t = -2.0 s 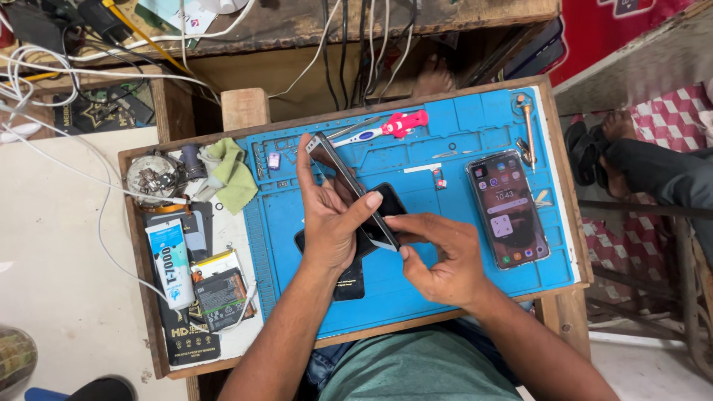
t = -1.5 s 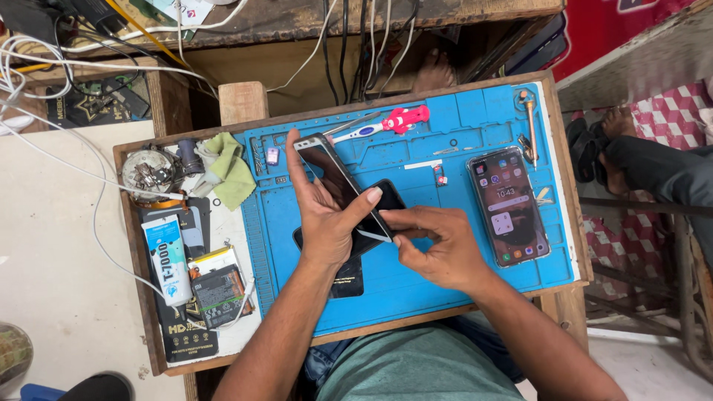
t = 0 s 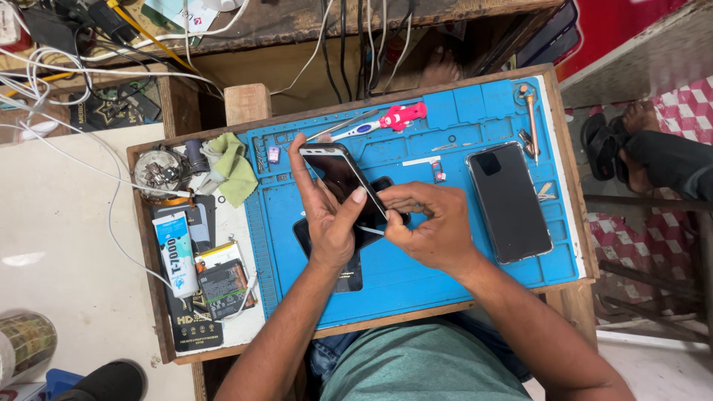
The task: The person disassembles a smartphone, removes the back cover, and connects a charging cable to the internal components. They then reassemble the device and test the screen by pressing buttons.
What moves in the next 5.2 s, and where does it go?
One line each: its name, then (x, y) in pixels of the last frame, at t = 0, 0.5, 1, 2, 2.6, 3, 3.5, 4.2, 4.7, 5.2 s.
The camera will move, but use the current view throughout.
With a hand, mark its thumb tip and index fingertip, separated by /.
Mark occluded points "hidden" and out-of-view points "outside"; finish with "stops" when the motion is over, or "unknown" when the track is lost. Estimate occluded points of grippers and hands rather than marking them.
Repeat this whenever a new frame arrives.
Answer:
smartphone with white front bezel: (345, 187) (337, 184) (337, 181) (338, 186) (342, 190) (342, 188) (318, 187) (320, 200) (345, 195) (351, 199)
black phone back cover: hidden hidden hidden hidden hidden hidden (323, 187) (320, 200) (345, 195) (351, 199)
left hand: (364, 192)/(300, 136) (333, 177)/(289, 130) (338, 180)/(284, 135) (366, 195)/(281, 137) (383, 206)/(293, 132) (383, 204)/(297, 134) (325, 192)/(278, 129) (292, 204)/(304, 121) (356, 192)/(325, 131) (365, 207)/(338, 152)
right hand: (389, 211)/(380, 192) (394, 225)/(379, 194) (386, 237)/(376, 204) (402, 232)/(387, 204) (396, 233)/(384, 215) (397, 230)/(386, 213) (384, 244)/(377, 210) (363, 256)/(379, 213) (377, 232)/(399, 218) (361, 246)/(404, 221)

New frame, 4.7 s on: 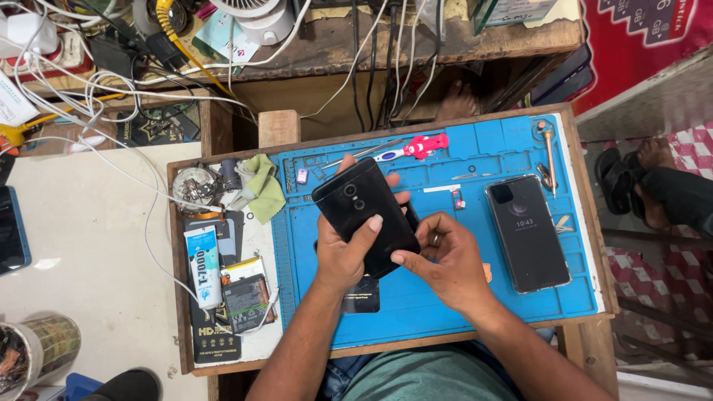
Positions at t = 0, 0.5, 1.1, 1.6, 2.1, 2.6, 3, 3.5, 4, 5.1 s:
smartphone with white front bezel: (367, 217) (372, 222) (366, 217) (393, 272) (407, 216) (384, 238) (423, 249) (423, 251) (428, 257) (426, 247)
black phone back cover: (367, 217) (372, 222) (366, 217) (393, 272) (407, 213) (386, 236) (427, 248) (425, 250) (431, 256) hidden
left hand: (378, 215)/(352, 158) (386, 230)/(363, 178) (378, 215)/(346, 165) (362, 197)/(430, 212) (363, 213)/(349, 158) (402, 252)/(347, 187) (439, 265)/(420, 195) (439, 272)/(426, 197) (451, 277)/(438, 202) (486, 272)/(483, 248)
right hand: (396, 255)/(417, 242) (379, 268)/(422, 245) (392, 250)/(430, 246) (445, 240)/(430, 221) (447, 228)/(457, 212) (428, 277)/(429, 246) (454, 274)/(439, 241) (443, 279)/(422, 232) (450, 281)/(429, 236) (485, 257)/(499, 258)

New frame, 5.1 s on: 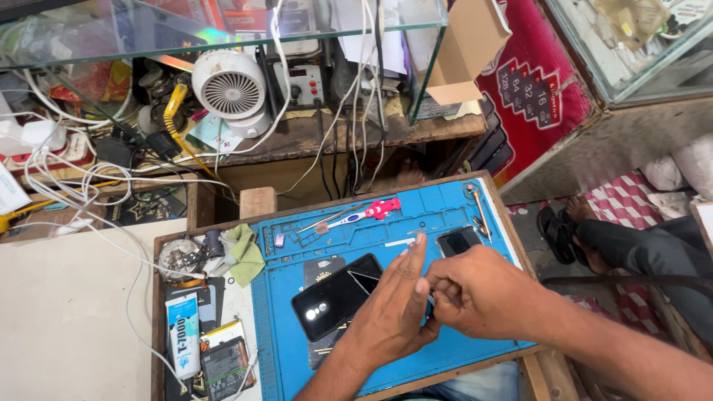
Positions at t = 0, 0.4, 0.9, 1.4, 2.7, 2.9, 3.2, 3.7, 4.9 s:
smartphone with white front bezel: (384, 292) (398, 290) (392, 295) (405, 308) (395, 307) (396, 308) (373, 296) (369, 298) (356, 294)
black phone back cover: hidden hidden hidden hidden hidden (397, 307) (374, 294) (370, 296) (357, 290)
left hand: (440, 312)/(420, 278) (468, 338)/(485, 299) (472, 380)/(457, 275) (392, 326)/(342, 258) (400, 314)/(363, 287) (405, 316)/(369, 281) (391, 304)/(339, 257) (389, 308)/(343, 264) (391, 323)/(349, 273)
right hand: (434, 296)/(445, 296) (461, 315)/(459, 301) (467, 313)/(462, 307) (465, 325)/(455, 314) (444, 326)/(433, 312) (445, 335)/(436, 321) (422, 330)/(416, 315) (410, 330)/(403, 314) (374, 296)/(369, 282)

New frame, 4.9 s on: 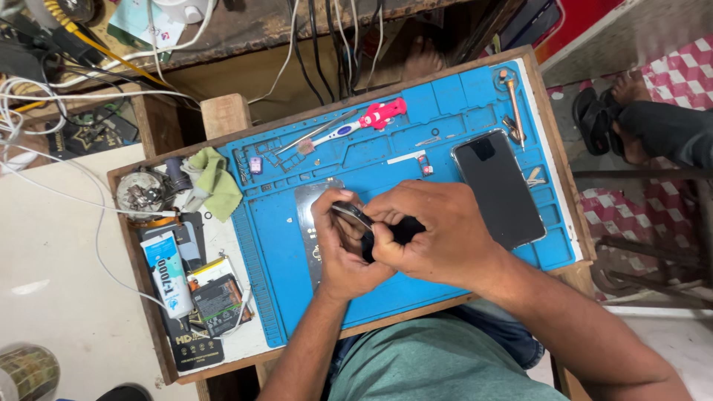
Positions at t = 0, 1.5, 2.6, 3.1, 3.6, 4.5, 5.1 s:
smartphone with white front bezel: (356, 221) (354, 210) (348, 232) (360, 230) (390, 209) (394, 183) (392, 179)
black phone back cover: (358, 216) (356, 206) (349, 223) (362, 220) (392, 203) (399, 156) (395, 154)
left hand: (398, 248)/(347, 194) (380, 218)/(285, 156) (361, 261)/(354, 181) (395, 258)/(294, 161) (425, 233)/(344, 142) (426, 215)/(370, 109) (421, 211)/(367, 112)
right hand: (379, 226)/(372, 210) (426, 237)/(409, 217) (406, 248)/(407, 239) (422, 241)/(415, 231) (440, 224)/(419, 196) (427, 178)/(411, 144) (428, 170)/(413, 149)

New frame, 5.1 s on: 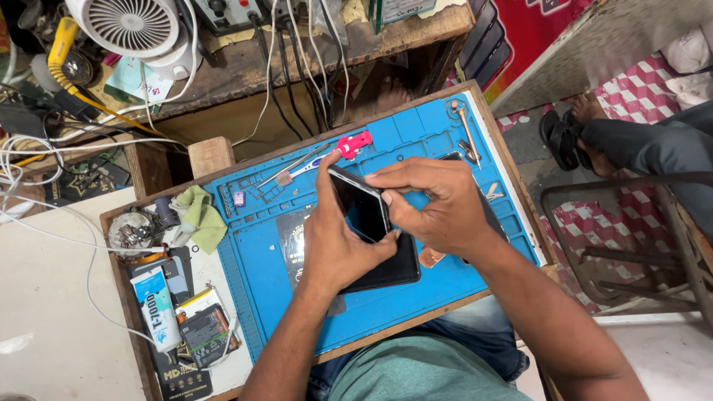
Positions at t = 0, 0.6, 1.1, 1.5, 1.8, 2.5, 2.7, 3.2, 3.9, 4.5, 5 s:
smartphone with white front bezel: (360, 207) (385, 217) (399, 217) (412, 221) (422, 224) (455, 229) (453, 230) (360, 203) (376, 211) (359, 240) (331, 262)
black phone back cover: (360, 185) (389, 198) hidden hidden hidden hidden hidden (363, 197) (380, 204) (377, 214) (400, 200)
left hand: (391, 235)/(332, 150) (400, 238)/(362, 167) (417, 249)/(389, 176) (482, 251)/(466, 165) (429, 238)/(401, 151) (430, 232)/(445, 179) (428, 246)/(436, 182) (393, 230)/(306, 143) (401, 245)/(332, 148) (373, 263)/(327, 176) (350, 277)/(326, 205)
right hand: (390, 197)/(374, 179) (421, 216)/(394, 186) (421, 229)/(387, 199) (369, 198)/(370, 185) (424, 202)/(423, 187) (460, 200)/(455, 191) (448, 199)/(447, 189) (418, 237)/(399, 158) (407, 271)/(397, 204) (408, 269)/(394, 214) (449, 245)/(425, 205)

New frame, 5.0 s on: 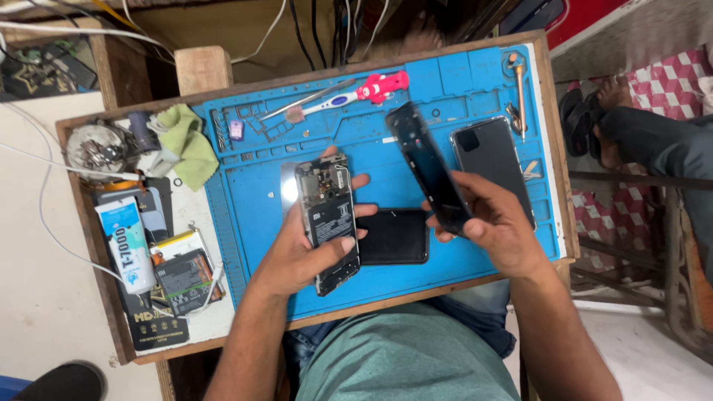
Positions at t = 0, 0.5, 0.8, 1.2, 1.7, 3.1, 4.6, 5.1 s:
smartphone with white front bezel: (329, 224) (262, 226) (231, 212) (269, 195) (282, 190) (296, 201) (310, 193) (312, 197)
black phone back cover: (430, 169) (437, 173) (408, 215) (390, 234) (382, 213) stops
white charging cable: hidden hidden hidden hidden hidden outside (552, 43) (588, 165)
left hand: (350, 244)/(330, 156) (267, 237)/(257, 155) (209, 228)/(219, 144) (282, 201)/(264, 112) (290, 188)/(305, 134) (306, 210)/(322, 133) (322, 199)/(333, 129) (326, 204)/(336, 132)
right hand: (469, 228)/(442, 174) (492, 200)/(446, 179) (441, 227)/(425, 222) (405, 240)/(407, 224) (430, 157)/(447, 126) (645, 64)/(646, 54) (532, 260)/(535, 252) (645, 252)/(657, 243)

